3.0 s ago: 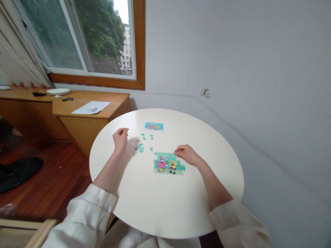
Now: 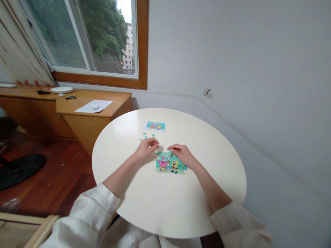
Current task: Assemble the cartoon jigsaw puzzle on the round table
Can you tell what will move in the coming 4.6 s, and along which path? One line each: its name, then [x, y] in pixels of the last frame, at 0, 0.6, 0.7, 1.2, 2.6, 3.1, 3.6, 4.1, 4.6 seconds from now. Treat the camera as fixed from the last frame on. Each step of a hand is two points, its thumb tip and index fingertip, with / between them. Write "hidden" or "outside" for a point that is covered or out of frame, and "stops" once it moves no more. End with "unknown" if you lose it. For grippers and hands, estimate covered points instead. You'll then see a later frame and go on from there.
turquoise jigsaw piece: [170, 151] [165, 150] [164, 150] [159, 152] [159, 154] stops
left hand: [159, 146]/[158, 145] [167, 154]/[163, 150] [166, 153]/[164, 150] [158, 151]/[160, 151] [157, 157]/[159, 154] [151, 142]/[150, 143] [121, 131]/[117, 133] [145, 138]/[143, 138] [154, 151]/[154, 149]
right hand: [170, 150]/[167, 150] [165, 153]/[166, 151] [164, 153]/[166, 152] [167, 153]/[168, 152] [167, 154]/[167, 154] [172, 147]/[172, 147] [193, 136]/[193, 138] [189, 138]/[190, 139] [186, 139]/[186, 140]

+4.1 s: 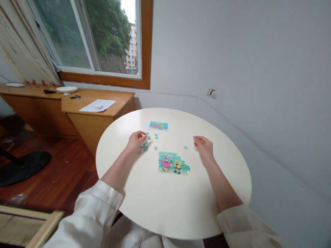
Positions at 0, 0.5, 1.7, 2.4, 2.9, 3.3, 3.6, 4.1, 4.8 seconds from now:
left hand: [148, 137]/[146, 136] [156, 150]/[157, 148] [161, 149]/[158, 147] [157, 150]/[157, 151] [156, 151]/[157, 152] [156, 151]/[158, 152] [157, 150]/[158, 152] [158, 153]/[159, 151] [159, 150]/[160, 153]
right hand: [193, 137]/[194, 138] [190, 138]/[190, 139] [188, 140]/[188, 141] [186, 140]/[186, 142] [186, 141]/[186, 142] [186, 141]/[186, 142] [186, 141]/[186, 142] [185, 141]/[186, 142] [189, 146]/[186, 146]

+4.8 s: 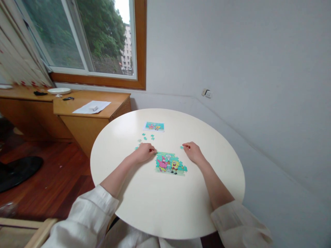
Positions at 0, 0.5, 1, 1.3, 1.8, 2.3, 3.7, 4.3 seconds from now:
turquoise jigsaw piece: [182, 147] [183, 148] [182, 146] [181, 146] [177, 152] [177, 154] stops
left hand: [155, 151]/[156, 154] [150, 143]/[152, 145] stops
right hand: [184, 147]/[181, 146] [182, 149]/[182, 148] [183, 146]/[180, 144] [181, 146]/[179, 146] [177, 151]/[174, 150] [177, 154]/[175, 154] stops

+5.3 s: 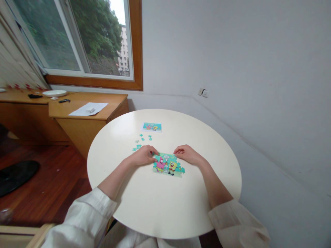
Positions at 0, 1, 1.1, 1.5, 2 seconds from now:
left hand: [156, 160]/[158, 156] [155, 160]/[158, 157] [155, 160]/[158, 157] [157, 159]/[158, 157] [167, 170]/[171, 158]
right hand: [175, 156]/[174, 156] [175, 156]/[174, 156] [175, 156]/[174, 156] [174, 157]/[173, 155] [175, 149]/[175, 149]

